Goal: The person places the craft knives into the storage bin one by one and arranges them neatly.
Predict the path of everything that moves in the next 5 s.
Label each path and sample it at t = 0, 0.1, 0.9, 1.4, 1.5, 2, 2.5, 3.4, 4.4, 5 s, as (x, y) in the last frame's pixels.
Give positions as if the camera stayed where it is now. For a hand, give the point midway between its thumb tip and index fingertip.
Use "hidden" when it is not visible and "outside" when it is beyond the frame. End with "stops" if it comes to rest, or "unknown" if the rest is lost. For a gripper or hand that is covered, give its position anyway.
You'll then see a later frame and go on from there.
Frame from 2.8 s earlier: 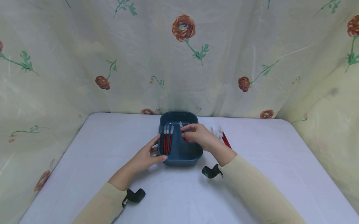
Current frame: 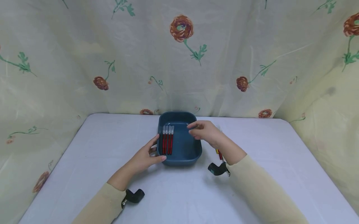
red craft knife with clear cap: (225, 139) (225, 139) (225, 139) (225, 139) (225, 139) (225, 139) (226, 139) (231, 140) (219, 135) (203, 131)
right hand: (192, 128) (196, 127) (217, 129) (224, 133) (225, 134) (226, 137) (226, 138) (230, 140) (219, 133) (205, 131)

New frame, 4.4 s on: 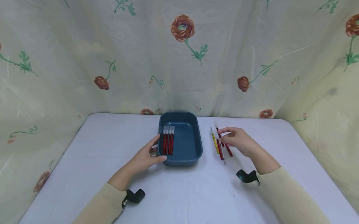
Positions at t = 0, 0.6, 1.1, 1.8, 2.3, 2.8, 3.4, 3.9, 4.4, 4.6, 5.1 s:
red craft knife with clear cap: (220, 135) (204, 131) (191, 131) (181, 134) (177, 136) (176, 137) (175, 139) stops
right hand: (220, 134) (206, 131) (194, 131) (184, 133) (180, 135) (179, 137) (179, 139) (180, 135) (191, 132) (197, 131) (213, 133)

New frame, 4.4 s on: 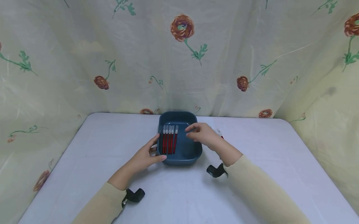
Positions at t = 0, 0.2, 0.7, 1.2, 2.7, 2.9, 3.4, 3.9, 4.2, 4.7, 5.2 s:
red craft knife with clear cap: (225, 144) (225, 144) (225, 144) (225, 144) (227, 142) (227, 142) (229, 142) (225, 137) (219, 134) (203, 130) (189, 129)
right hand: (190, 131) (197, 131) (212, 133) (222, 137) (227, 145) (227, 145) (228, 144) (224, 137) (219, 134) (205, 130) (191, 131)

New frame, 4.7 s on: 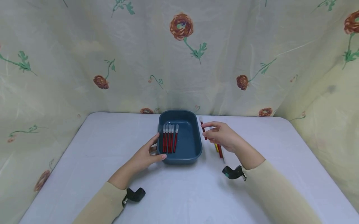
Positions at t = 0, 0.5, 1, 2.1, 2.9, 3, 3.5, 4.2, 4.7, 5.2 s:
red craft knife with clear cap: (203, 129) (189, 128) (182, 133) (178, 137) stops
right hand: (205, 129) (191, 130) (184, 132) (181, 135) (182, 133) (183, 133) (193, 131) (212, 134) (220, 141) (223, 146)

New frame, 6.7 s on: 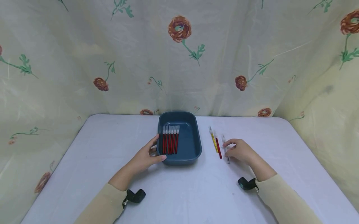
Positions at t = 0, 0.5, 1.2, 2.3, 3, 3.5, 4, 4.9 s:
silver craft knife with clear cap: (226, 149) (224, 145) (210, 136) (186, 131) (182, 134) (181, 135) (181, 136) (186, 141)
right hand: (225, 148) (223, 142) (211, 134) (188, 129) (184, 133) (184, 133) (184, 134) (192, 131)

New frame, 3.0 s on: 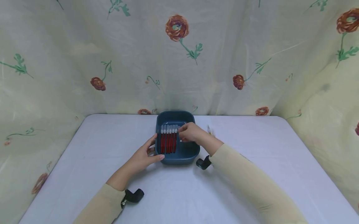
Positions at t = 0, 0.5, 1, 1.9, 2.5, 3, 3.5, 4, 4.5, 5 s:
silver craft knife with clear cap: (180, 134) (180, 135) (179, 135) (184, 140) stops
right hand: (182, 132) (182, 133) (182, 133) (190, 130) (206, 132) (216, 139) (217, 144) (218, 146) (219, 145) (218, 141)

